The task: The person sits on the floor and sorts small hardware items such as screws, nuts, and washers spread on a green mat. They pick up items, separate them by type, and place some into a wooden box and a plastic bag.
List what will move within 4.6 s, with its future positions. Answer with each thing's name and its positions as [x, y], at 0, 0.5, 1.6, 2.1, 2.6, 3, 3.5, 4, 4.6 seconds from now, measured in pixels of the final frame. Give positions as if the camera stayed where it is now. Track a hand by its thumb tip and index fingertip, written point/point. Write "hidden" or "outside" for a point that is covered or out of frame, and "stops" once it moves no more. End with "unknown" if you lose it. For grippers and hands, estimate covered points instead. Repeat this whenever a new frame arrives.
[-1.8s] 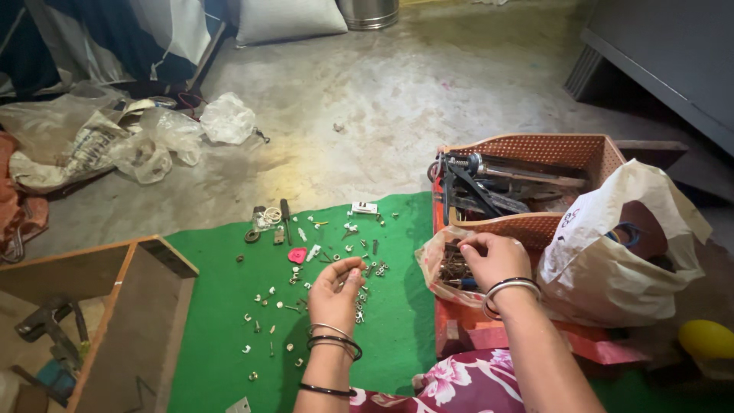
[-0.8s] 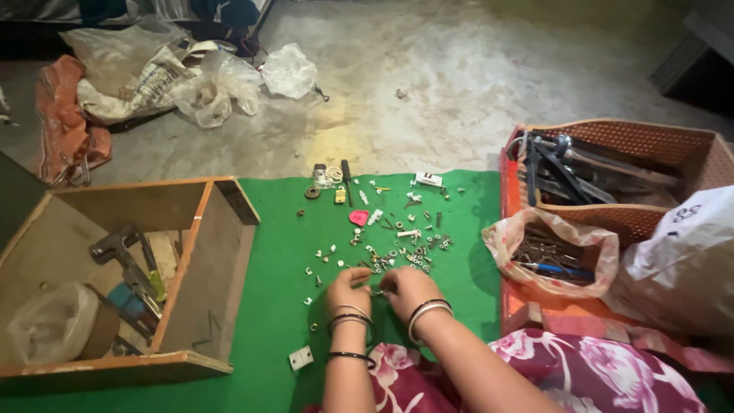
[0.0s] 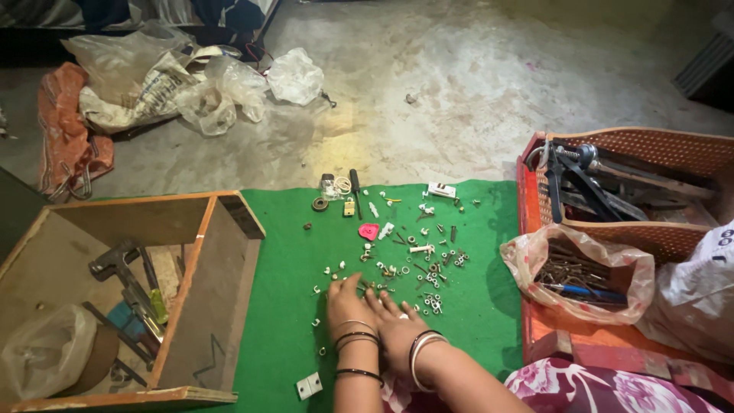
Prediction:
few small rusty nails: hidden hidden hidden [402, 258] [394, 266] [434, 261] [498, 273] [559, 256] hidden
left hand: [359, 291]/[357, 271] [360, 293]/[361, 284] [354, 276]/[345, 265] [368, 277]/[355, 266] [385, 262]/[390, 258] [418, 260]/[425, 254] [487, 274]/[482, 264] [513, 280]/[510, 270] [484, 266]/[476, 261]
right hand: [375, 361]/[361, 303] [430, 279]/[418, 263] [423, 285]/[422, 279] [405, 263]/[406, 254] [402, 270]/[403, 257] [447, 268]/[443, 257] [514, 277]/[507, 273] [567, 264]/[564, 258] [516, 251]/[505, 244]

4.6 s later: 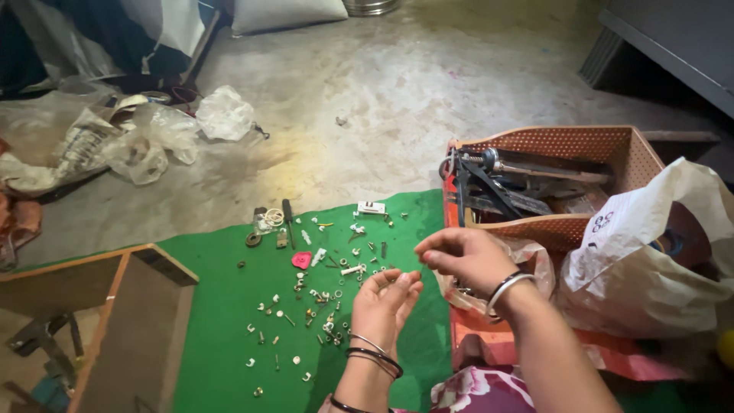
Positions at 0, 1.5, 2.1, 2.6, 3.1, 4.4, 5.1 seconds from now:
left hand: [403, 278]/[399, 273] [377, 269]/[391, 267] [366, 266]/[384, 264] [387, 272]/[391, 268] [371, 272]/[377, 267] [320, 288]/[324, 277] [312, 293]/[319, 280]
right hand: [424, 260]/[417, 255] [404, 279]/[398, 274] [408, 267]/[402, 265] [436, 266]/[430, 263] [483, 258]/[476, 256] [345, 244]/[350, 240] [337, 265]/[342, 259]

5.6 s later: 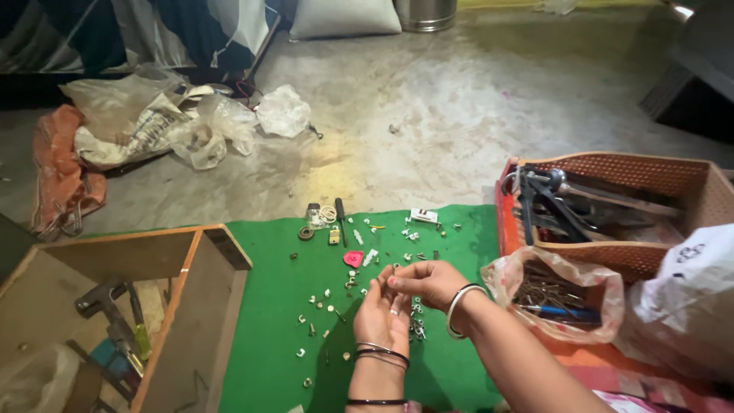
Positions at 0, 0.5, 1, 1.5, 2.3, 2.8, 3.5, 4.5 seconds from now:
few dark nails: [393, 273] [424, 291] [445, 295] [471, 296] [534, 286] hidden hidden hidden
left hand: [372, 281]/[389, 270] [407, 285]/[428, 273] [438, 296]/[440, 284] [452, 300]/[459, 288] [474, 289]/[474, 279] [467, 288]/[464, 275] [473, 291]/[465, 267] [461, 289]/[453, 273]
right hand: [394, 282]/[394, 285] [444, 284]/[437, 290] [454, 299]/[456, 301] [482, 298]/[480, 303] [539, 285]/[547, 288] [480, 283]/[476, 278] [489, 281]/[487, 284] [482, 283]/[467, 275]

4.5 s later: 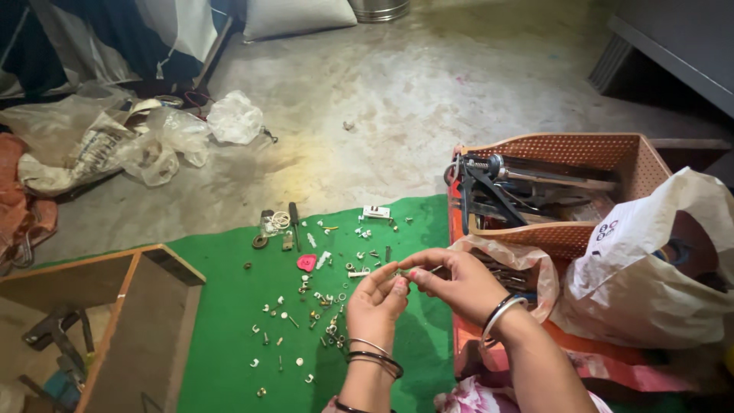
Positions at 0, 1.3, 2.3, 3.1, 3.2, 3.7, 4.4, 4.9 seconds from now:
few small dark screws: hidden hidden hidden hidden hidden hidden [392, 283] [362, 273]
left hand: [403, 282]/[396, 266] [407, 286]/[390, 264] [371, 297]/[366, 283] [357, 297]/[353, 281] [356, 299]/[351, 282] [356, 299]/[353, 281] [357, 298]/[353, 281] [356, 280]/[359, 274]
right hand: [412, 276]/[401, 269] [415, 284]/[406, 276] [412, 283]/[410, 277] [407, 284]/[402, 271] [409, 280]/[400, 271] [393, 290]/[389, 279] [394, 295]/[398, 285] [361, 278]/[364, 280]

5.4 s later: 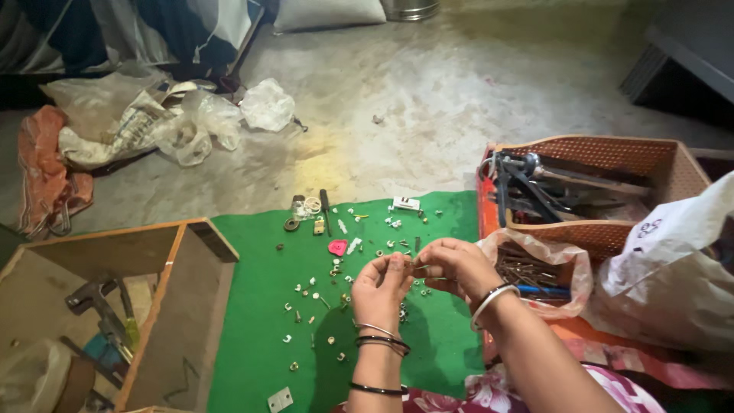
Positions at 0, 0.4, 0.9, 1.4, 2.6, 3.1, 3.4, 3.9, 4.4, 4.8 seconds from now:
white rectangular connector strip: [390, 260] [390, 260] [390, 260] [390, 260] [390, 260] [390, 260] [390, 260] [390, 260] [390, 260] [383, 279]
few small dark screws: [414, 266] [463, 268] [521, 243] hidden hidden hidden hidden hidden hidden hidden
left hand: [394, 256]/[398, 258] [445, 254]/[445, 259] [475, 249]/[475, 254] [446, 256]/[446, 254] [433, 265]/[433, 258] [412, 265]/[414, 259] [379, 267]/[383, 260] [369, 276]/[365, 263] [374, 279]/[369, 264] [373, 283]/[367, 268]
right hand: [428, 252]/[425, 257] [472, 256]/[471, 259] [525, 244]/[527, 251] [489, 243]/[485, 241] [497, 252]/[492, 252] [516, 260]/[514, 255] [516, 256]/[514, 251] [401, 279]/[395, 269] [409, 293]/[390, 266] [410, 292]/[387, 274]

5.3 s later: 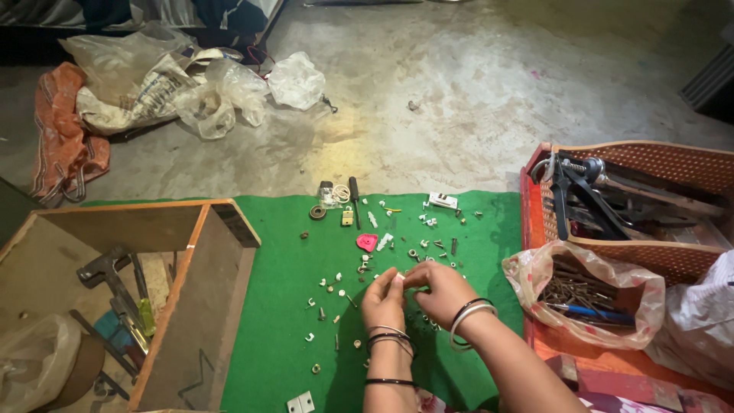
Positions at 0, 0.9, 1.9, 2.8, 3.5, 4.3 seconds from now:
white plastic wall plug: [372, 219] [372, 219] [372, 219] [372, 219] [372, 219] [379, 234]
white printed plastic bag: [700, 315] [730, 300] outside outside hidden hidden
left hand: [398, 278]/[396, 269] [716, 234]/[712, 225] outside/[718, 244] [369, 261]/[362, 247] [370, 243]/[366, 232] [375, 241]/[371, 230]
right hand: [421, 295]/[404, 286] outside outside [402, 270]/[378, 253] [385, 240]/[379, 233] [381, 238]/[384, 228]

